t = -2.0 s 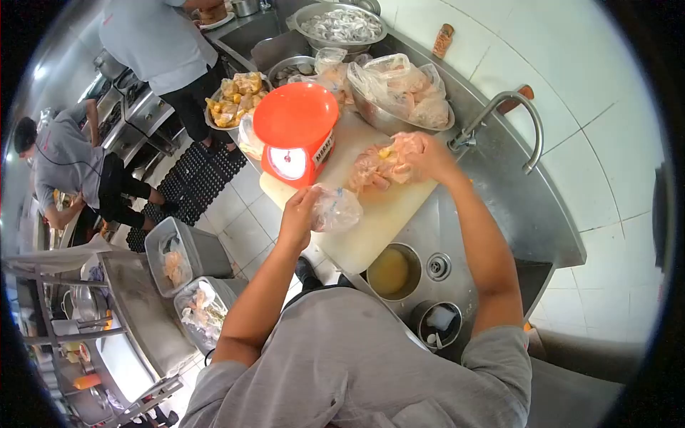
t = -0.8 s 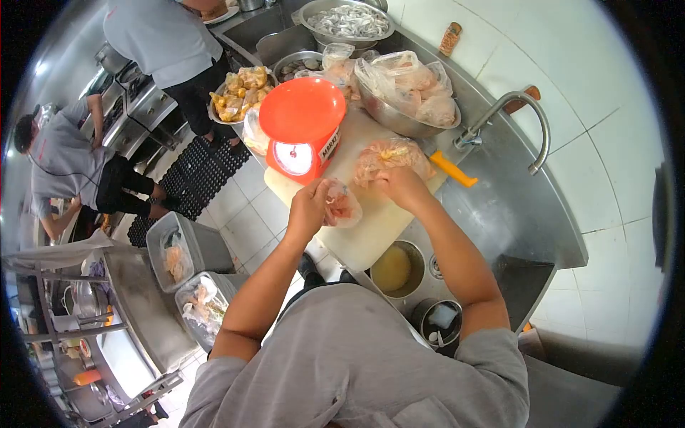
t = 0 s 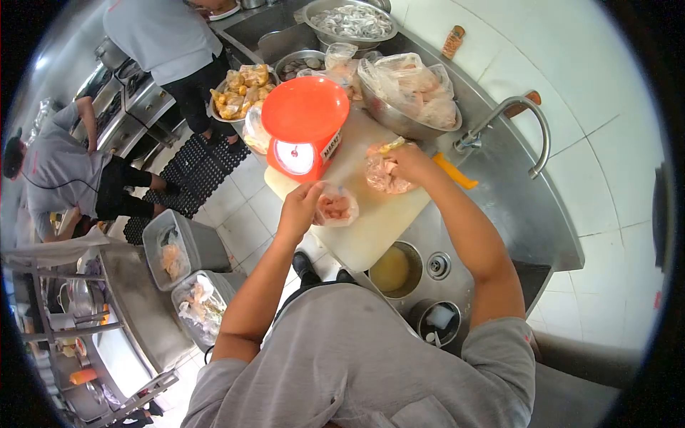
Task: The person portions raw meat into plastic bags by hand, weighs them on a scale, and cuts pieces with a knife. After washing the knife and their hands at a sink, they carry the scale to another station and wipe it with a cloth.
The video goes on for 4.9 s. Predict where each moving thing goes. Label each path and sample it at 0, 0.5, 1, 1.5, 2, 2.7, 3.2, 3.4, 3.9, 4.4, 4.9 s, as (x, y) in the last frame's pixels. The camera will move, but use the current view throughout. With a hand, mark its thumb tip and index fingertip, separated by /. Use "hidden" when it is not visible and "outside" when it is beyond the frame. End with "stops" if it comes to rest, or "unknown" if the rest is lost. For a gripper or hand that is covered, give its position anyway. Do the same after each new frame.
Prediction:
clear plastic bag with blue print: (335, 205) (338, 208) (335, 211) (338, 206) (324, 196) (328, 202) (327, 200) (327, 199) (326, 203) (313, 145) (302, 82)
pale strip of raw chicken: hidden hidden (405, 154) (429, 121) (323, 196) hidden hidden hidden hidden hidden hidden
fatty piece of raw chicken: hidden hidden hidden hidden hidden hidden (409, 135) (365, 160) hidden hidden hidden
left hand: (321, 184)/(326, 186) (325, 188)/(333, 193) (320, 191)/(329, 196) (324, 181)/(332, 184) (316, 176)/(326, 179) (313, 178)/(321, 184) (312, 176)/(321, 180) (313, 175)/(322, 178) (313, 175)/(316, 178) (294, 76)/(306, 94) (276, 27)/(284, 39)
right hand: (391, 168)/(395, 163) (394, 182)/(402, 172) (409, 158)/(413, 154) (445, 108)/(446, 109) (331, 200)/(326, 189) (375, 173)/(379, 163) (419, 143)/(415, 133) (381, 167)/(374, 148) (340, 196)/(341, 186) (321, 144)/(330, 136) (316, 54)/(317, 55)

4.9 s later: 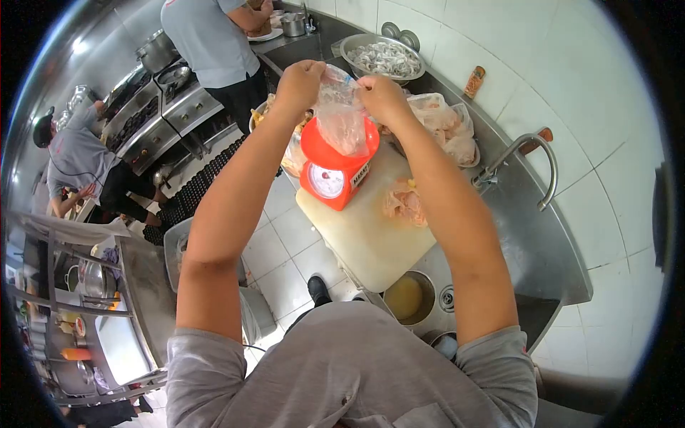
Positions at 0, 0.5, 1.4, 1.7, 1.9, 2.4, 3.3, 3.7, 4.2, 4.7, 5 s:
clear plastic bag with blue print: (340, 113) (339, 119) (340, 120) (336, 129) stops
crumpled bag of raw chicken: (407, 203) (407, 203) (419, 197) (417, 199) (416, 196) (412, 197) (424, 188) (406, 179) (405, 185) stops
left hand: (323, 62)/(329, 73) (332, 83)/(325, 88) (322, 83)/(323, 87) (315, 88)/(305, 78) (314, 96)/(304, 87) (378, 169)/(381, 153) (397, 180)/(400, 173) (389, 196)/(391, 188) (364, 222)/(362, 219) (329, 251)/(329, 249) (338, 249)/(339, 244)
right hand: (355, 90)/(355, 90) (382, 98)/(381, 99) (393, 209)/(396, 200) (387, 221)/(387, 212) (406, 204)/(402, 196) (415, 203)/(417, 193) (405, 212)/(406, 204) (417, 183)/(421, 183) (357, 98)/(356, 91) (416, 181)/(417, 178) (413, 182)/(419, 177)

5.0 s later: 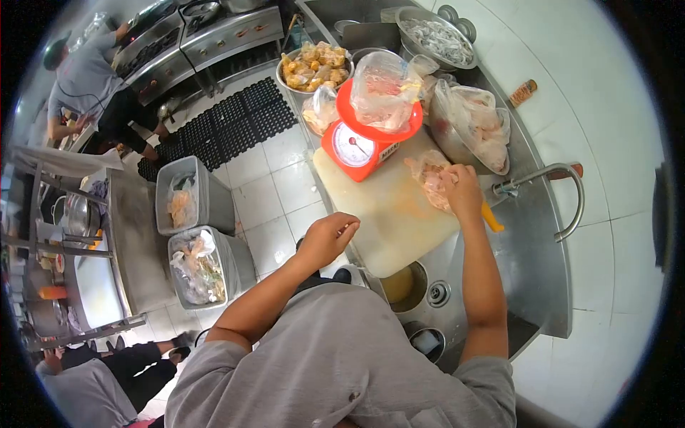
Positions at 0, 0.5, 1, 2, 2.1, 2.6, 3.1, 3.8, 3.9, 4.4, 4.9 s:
clear plastic bag with blue print: (385, 92) (385, 92) (385, 92) (385, 92) (385, 92) (385, 92) (385, 92) (385, 92) (385, 92) (390, 105) (384, 31)
crumpled bag of raw chicken: (433, 179) (435, 181) (431, 184) (441, 198) (442, 196) (451, 197) (447, 196) (456, 194) (453, 205) (480, 190) (486, 126)
left hand: (354, 227)/(355, 221) (334, 174)/(334, 161) (408, 194)/(409, 179) (439, 174)/(430, 173) (442, 172)/(433, 172) (436, 167)/(436, 163) (446, 170)/(443, 160) (475, 174)/(473, 171) (477, 174)/(478, 167) (395, 125)/(371, 76) outside
right hand: (445, 175)/(451, 171) (453, 189)/(463, 184) (451, 196)/(453, 195) (460, 180)/(466, 176) (462, 183)/(470, 180) (474, 199)/(473, 195) (456, 216)/(457, 212) (464, 189)/(463, 178) (458, 186)/(456, 178) (490, 171)/(482, 169) (504, 96)/(491, 94)

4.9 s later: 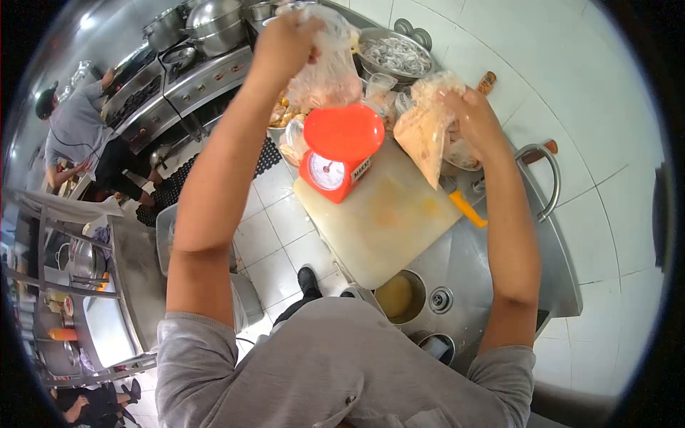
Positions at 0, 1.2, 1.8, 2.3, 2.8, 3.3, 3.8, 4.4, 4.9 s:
clear plastic bag with blue print: (324, 64) (268, 236) (275, 216) (361, 193) (374, 206) stops
crumpled bag of raw chicken: (426, 126) (316, 125) (331, 102) (435, 165) (425, 197) (427, 200) (417, 196) (433, 201) (423, 199)
left hand: (320, 25)/(319, 30) (248, 233)/(253, 229) (261, 213)/(267, 209) (350, 185)/(356, 176) (412, 229)/(424, 202) (398, 201)/(400, 192) (393, 204)/(394, 194) (398, 200)/(398, 195) (398, 218)/(402, 210)
right hand: (440, 94)/(431, 95) (339, 109)/(338, 97) (363, 71)/(365, 77) (447, 154)/(445, 152) (426, 231)/(430, 217) (440, 215)/(441, 216) (413, 204)/(415, 198) (430, 186)/(434, 180) (424, 208)/(428, 204)

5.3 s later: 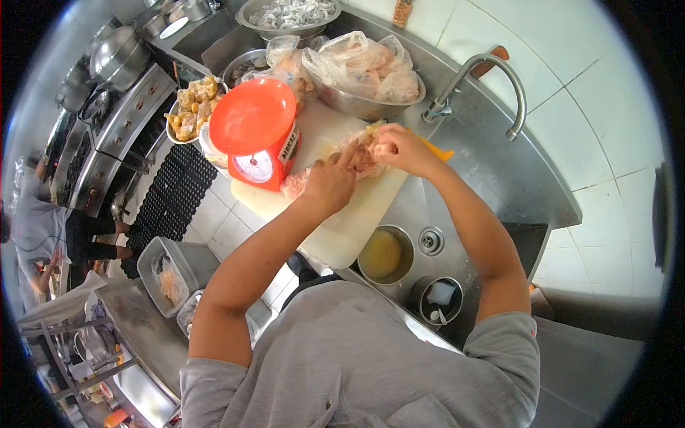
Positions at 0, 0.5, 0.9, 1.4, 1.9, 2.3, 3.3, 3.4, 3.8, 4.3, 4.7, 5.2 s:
yellow-handled knife: (426, 144) (426, 144) (426, 144) (416, 139) (456, 237) (426, 262) (423, 271) (431, 276) (466, 198) (403, 149) stops
raw chicken piece with skin: (380, 147) (384, 122) (378, 176) (350, 198) (353, 208) (350, 207) (338, 219) (324, 215) (333, 220) stops
small slice of raw chicken: hidden hidden hidden hidden hidden (358, 202) (358, 202) (358, 202) (358, 202) (358, 202) (356, 202) (389, 203)
left hand: (348, 181)/(347, 171) (378, 145)/(372, 120) (379, 176)/(382, 171) (355, 217)/(360, 199) (355, 228)/(353, 213) (356, 225)/(354, 213) (329, 217)/(325, 205) (321, 219)/(317, 209) (328, 216)/(332, 220) (329, 226)/(322, 213) (250, 208)/(249, 201) (290, 232)/(275, 197)
right hand: (382, 153)/(381, 145) (393, 114)/(388, 110) (391, 149)/(383, 154) (414, 144)/(413, 127) (467, 264)/(472, 258) (439, 287)/(450, 275) (433, 294)/(445, 281) (445, 298)/(455, 286) (477, 227)/(478, 206) (408, 158)/(405, 142) (358, 210)/(357, 195) (389, 205)/(389, 198)

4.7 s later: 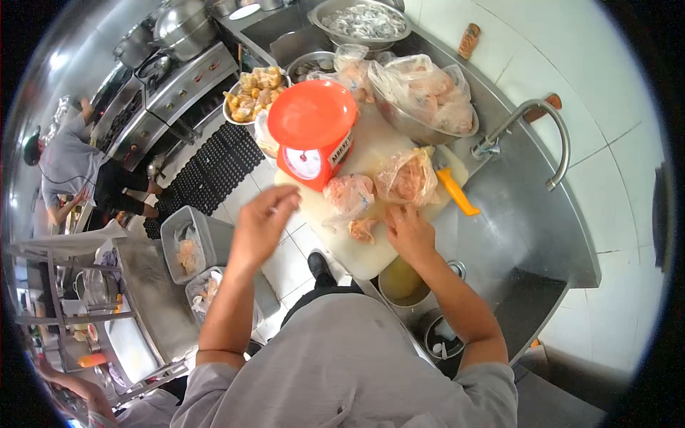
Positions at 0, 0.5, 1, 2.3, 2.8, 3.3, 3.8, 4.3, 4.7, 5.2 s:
clear plastic bag with blue print: (348, 197) (348, 197) (348, 196) (353, 197) (352, 191) (345, 111) (326, 77) (323, 92) (328, 95) (331, 84)
small slice of raw chicken: (392, 219) (423, 227) (393, 229) (350, 235) hidden hidden hidden hidden hidden hidden
left hand: (295, 200)/(294, 193) (325, 232)/(319, 195) (340, 218)/(337, 213) (345, 207)/(340, 200) (332, 179)/(333, 174) (301, 45)/(320, 54) (296, 30)/(305, 38) (293, 66)/(291, 67) (298, 121)/(282, 76) (329, 45)/(327, 39)
right hand: (393, 227)/(395, 213) (424, 229)/(425, 222) (399, 227)/(396, 225) (347, 238)/(346, 224) (356, 189)/(347, 186) (431, 182)/(425, 170) (408, 229)/(406, 219) (402, 232)/(399, 225) (394, 233)/(392, 225) (388, 240)/(387, 231)

